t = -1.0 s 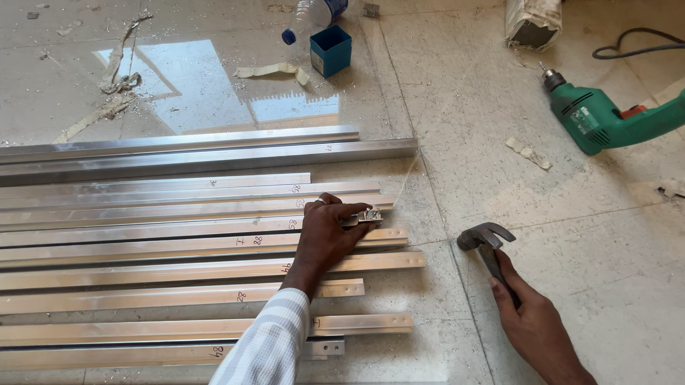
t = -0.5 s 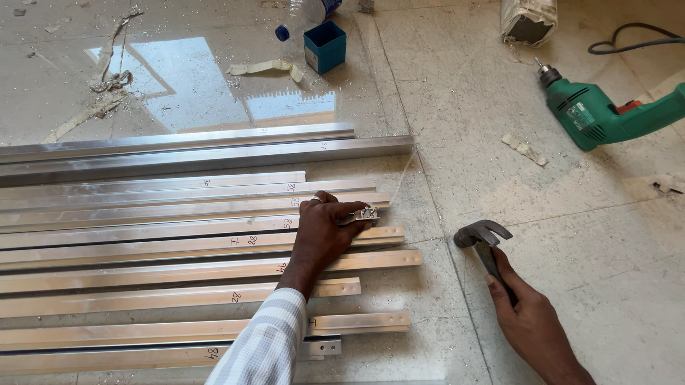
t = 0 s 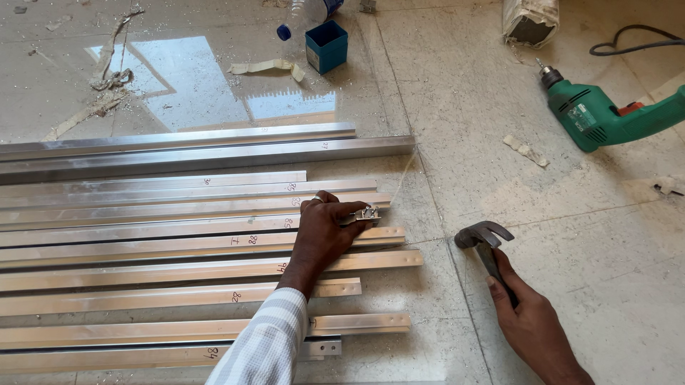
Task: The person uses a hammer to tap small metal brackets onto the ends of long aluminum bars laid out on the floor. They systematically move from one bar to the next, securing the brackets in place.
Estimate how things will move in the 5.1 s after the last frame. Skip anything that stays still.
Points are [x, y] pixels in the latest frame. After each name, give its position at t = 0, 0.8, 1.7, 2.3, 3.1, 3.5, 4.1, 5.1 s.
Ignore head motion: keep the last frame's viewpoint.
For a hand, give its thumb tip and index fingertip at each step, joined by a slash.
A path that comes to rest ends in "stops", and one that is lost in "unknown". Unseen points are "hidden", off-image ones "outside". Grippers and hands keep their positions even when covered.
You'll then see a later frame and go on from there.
claw hammer: [487, 255] [429, 240] [439, 218] [455, 271] [456, 274] [456, 272] [455, 272] [470, 183]
small metal bracket: [365, 214] [362, 219] [362, 215] [368, 210] [371, 174] [379, 189] stops
left hand: [374, 226]/[366, 207] [371, 228]/[366, 210] [373, 227]/[367, 209] [375, 219]/[374, 204] [376, 187]/[372, 169] [381, 198]/[379, 182] stops
right hand: [487, 278]/[501, 258] [440, 271]/[444, 229] [443, 256]/[449, 211] [462, 301]/[467, 262] [461, 303]/[466, 264] [461, 301]/[466, 260] [459, 300]/[465, 259] [455, 218]/[451, 189]

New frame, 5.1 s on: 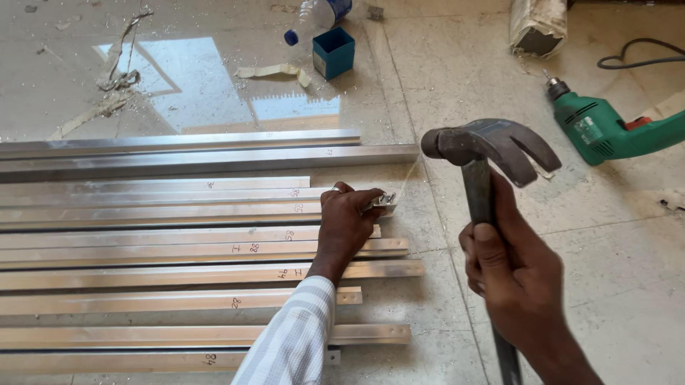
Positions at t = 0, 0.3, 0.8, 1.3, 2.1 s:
claw hammer: [479, 203] [449, 237] [458, 215] [428, 209] [479, 281]
small metal bracket: [383, 200] [382, 192] [385, 201] [382, 204] [390, 215]
left hand: [383, 210]/[382, 194] [385, 210]/[382, 194] [382, 212]/[381, 196] [383, 212]/[382, 197] [391, 221]/[392, 212]
right hand: [463, 238]/[459, 207] [452, 265]/[453, 232] [461, 239]/[457, 198] [440, 232]/[436, 209] [485, 319]/[490, 277]

